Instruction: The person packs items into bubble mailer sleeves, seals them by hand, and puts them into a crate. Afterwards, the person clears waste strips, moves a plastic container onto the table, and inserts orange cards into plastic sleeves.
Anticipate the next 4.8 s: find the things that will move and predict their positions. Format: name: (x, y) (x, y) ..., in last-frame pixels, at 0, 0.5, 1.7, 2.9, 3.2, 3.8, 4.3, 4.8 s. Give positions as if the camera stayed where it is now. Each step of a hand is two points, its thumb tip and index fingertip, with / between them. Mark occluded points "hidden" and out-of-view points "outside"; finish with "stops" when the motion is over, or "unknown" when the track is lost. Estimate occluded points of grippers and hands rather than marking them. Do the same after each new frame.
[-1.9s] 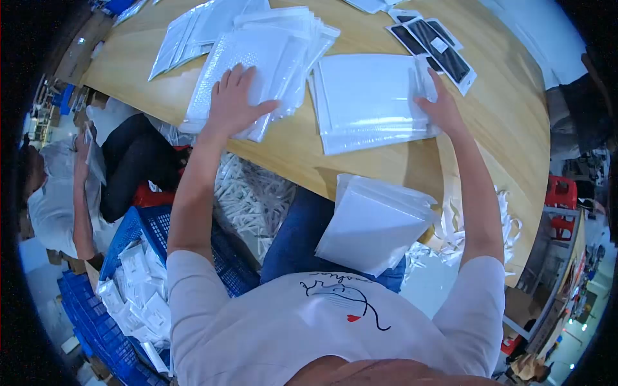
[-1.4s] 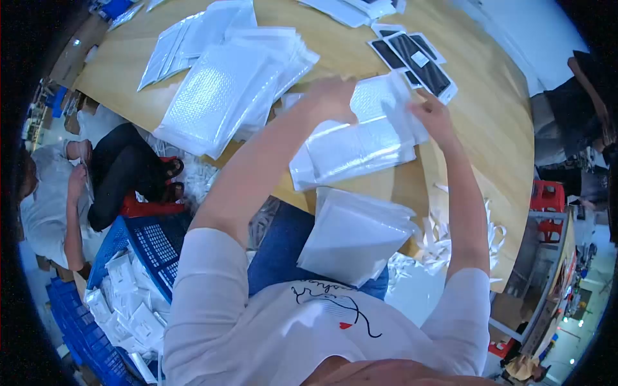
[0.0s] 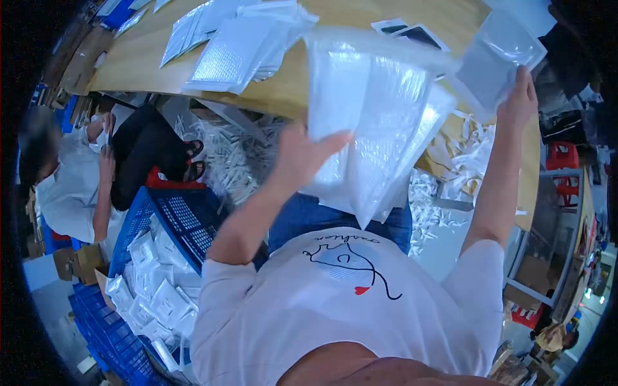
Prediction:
stack of white bubble mailers: (375, 121) (365, 157) stops
black case in clear sleeve: (494, 63) (396, 214) (482, 182) (308, 268) hidden hidden hidden hidden
white bubble mailer: hidden hidden (375, 186) (353, 205) (348, 220) (367, 205) (368, 207) (382, 198)
left hand: (345, 138)/(327, 123) (399, 212)/(399, 172) (382, 149)/(387, 141) (337, 169)/(349, 179) (337, 181)/(352, 190) (349, 177)/(353, 183) (370, 185)/(373, 175) (357, 183)/(359, 176)
right hand: (525, 72)/(514, 67) (405, 207)/(394, 199) (523, 201)/(536, 189) (386, 225)/(391, 206) (357, 233)/(357, 213) (368, 210)/(366, 194) (365, 180)/(362, 171) (473, 192)/(482, 173)

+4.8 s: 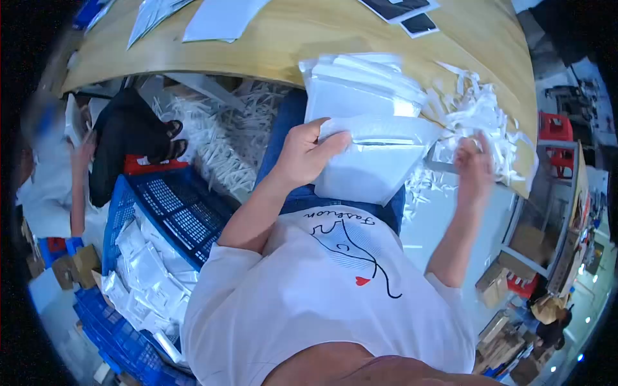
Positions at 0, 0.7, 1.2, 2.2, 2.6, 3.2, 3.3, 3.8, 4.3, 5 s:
black case in clear sleeve: (398, 7) (398, 7) (398, 7) (474, 50) (421, 64) hidden hidden hidden hidden hidden
white bubble mailer: (372, 159) (367, 169) (309, 173) hidden hidden hidden hidden hidden hidden hidden
white bubble mailer: hidden hidden hidden (350, 134) (359, 151) (337, 171) (338, 152) (336, 158) (344, 154) (342, 162)
left hand: (341, 143)/(344, 135) (333, 152)/(336, 145) (249, 201)/(247, 186) (342, 95)/(347, 90) (346, 142)/(349, 132) (312, 146)/(318, 151) (289, 129)/(303, 141) (307, 148)/(310, 150) (311, 144)/(313, 130) (295, 157)/(305, 143)
right hand: (474, 153)/(483, 134) (421, 150)/(418, 142) (428, 51)/(426, 42) (547, 70)/(542, 64) (507, 70)/(500, 59) (376, 169)/(369, 149) (380, 150)/(384, 127) (337, 170)/(328, 150) (412, 90)/(409, 82) (388, 152)/(386, 134)

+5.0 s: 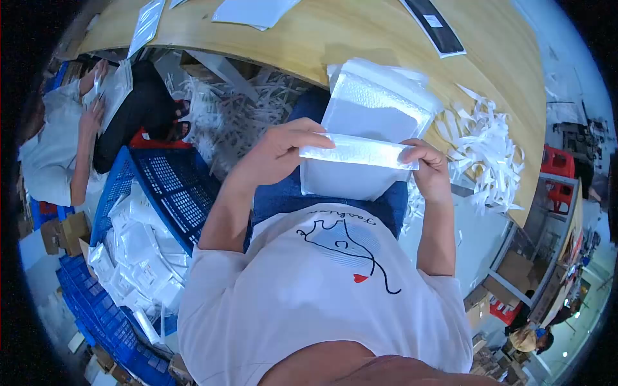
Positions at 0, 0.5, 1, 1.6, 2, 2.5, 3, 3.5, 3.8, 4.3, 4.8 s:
black case in clear sleeve: (432, 23) (432, 23) (428, 20) (400, 28) (393, 156) (459, 106) (422, 122) hidden hidden hidden hidden
white bubble mailer: (355, 168) (361, 163) (115, 227) (145, 249) stops
white bubble mailer: hidden hidden hidden hidden hidden (353, 152) (356, 173) (343, 164) (347, 166) (352, 158) (352, 153)
left hand: (315, 157)/(327, 144) (316, 158)/(323, 149) (91, 250)/(75, 245) (383, 102)/(364, 59) (365, 180)/(370, 176) (356, 95)/(359, 89) (337, 135)/(340, 121) (327, 132)/(337, 141) (333, 139)/(340, 143) (335, 136)/(341, 126) (335, 135)/(338, 128)
right hand: (403, 166)/(403, 148) (436, 117)/(427, 112) (439, 47)/(449, 38) (442, 103)/(448, 99) (429, 131)/(443, 105) (508, 127)/(525, 114) (480, 120)/(496, 93) (357, 187)/(354, 171) (346, 174)/(351, 153) (427, 143)/(424, 134) (483, 126)/(478, 123)

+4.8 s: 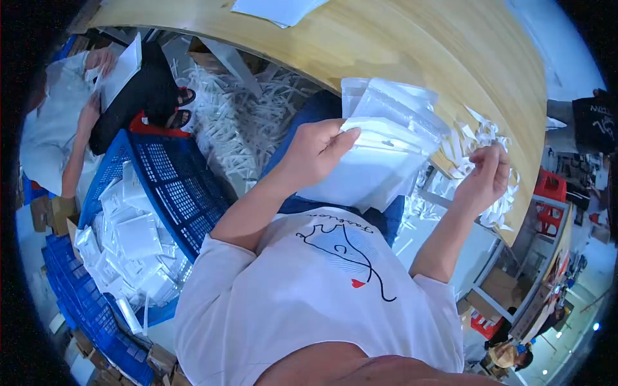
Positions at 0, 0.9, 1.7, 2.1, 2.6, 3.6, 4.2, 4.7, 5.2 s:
white bubble mailer: (365, 164) (368, 166) (369, 171) (367, 168) (363, 179) hidden hidden hidden hidden
left hand: (350, 145)/(354, 138) (352, 143)/(355, 134) (350, 152)/(348, 148) (343, 154)/(346, 148) (327, 162)/(341, 156) (263, 80)/(257, 59) (338, 48)/(338, 37) (337, 48)/(338, 36) (331, 42)/(334, 38)
right hand: (489, 151)/(485, 148) (463, 175)/(468, 162) (431, 167)/(457, 144) (448, 159)/(472, 138) (412, 174)/(412, 162) (405, 12)/(403, 7) outside outside (422, 47)/(438, 32)

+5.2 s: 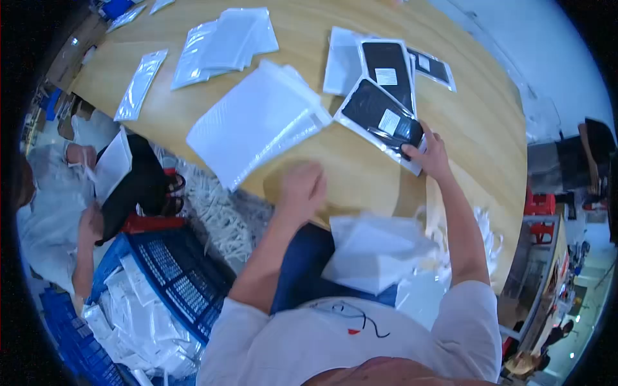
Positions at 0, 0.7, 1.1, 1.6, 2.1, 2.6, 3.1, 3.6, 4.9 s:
pile of sleeved black cases: (372, 69) (392, 135) stops
black case in clear sleeve: (383, 120) outside outside (462, 302) (435, 329) hidden hidden hidden hidden
white bubble mailer: hidden hidden hidden (369, 282) (375, 320) (359, 298) (354, 305) (364, 301) (368, 300)
left hand: (320, 178)/(322, 173) (394, 297)/(398, 280) (388, 318)/(386, 310) (380, 249)/(381, 246) (361, 297)/(364, 284) (345, 285)/(348, 286) (358, 291)/(356, 286) (363, 288)/(361, 282) (344, 294)/(350, 285)
right hand: (407, 149)/(422, 124) (490, 284)/(529, 239) (460, 296)/(478, 280) (499, 271)/(509, 259) (480, 275)/(485, 259) (369, 318)/(372, 308) (370, 303)/(370, 295) (407, 286)/(408, 280) (411, 286)/(424, 271)

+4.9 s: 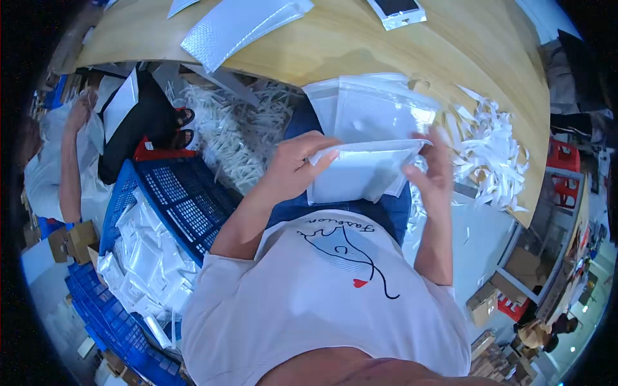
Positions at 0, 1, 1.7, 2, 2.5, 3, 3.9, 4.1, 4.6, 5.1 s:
white bubble mailer: (362, 171) (291, 189) hidden hidden hidden hidden hidden hidden hidden hidden
black case in clear sleeve: (396, 10) (396, 10) outside (482, 98) (434, 185) (476, 109) (358, 169) hidden hidden hidden
white bubble mailer: hidden (377, 131) (377, 131) (377, 131) (377, 131) (385, 162) (354, 165) (373, 156) (394, 191) (397, 198)
left hand: (330, 159)/(337, 149) (226, 211)/(225, 200) (326, 156)/(333, 140) (376, 98)/(341, 22) (377, 184)/(384, 177) (368, 131)/(376, 122) (341, 134)/(350, 142) (343, 137)/(352, 144) (366, 165)/(367, 163) (367, 156)/(370, 154)
right hand: (419, 159)/(432, 137) (438, 87)/(434, 79) (456, 0)/outside (552, 134)/(567, 107) (489, 171)/(491, 156) (544, 135)/(553, 121) (381, 180)/(385, 159) (361, 181)/(359, 157) (379, 189)/(373, 170) (381, 184)/(381, 167)

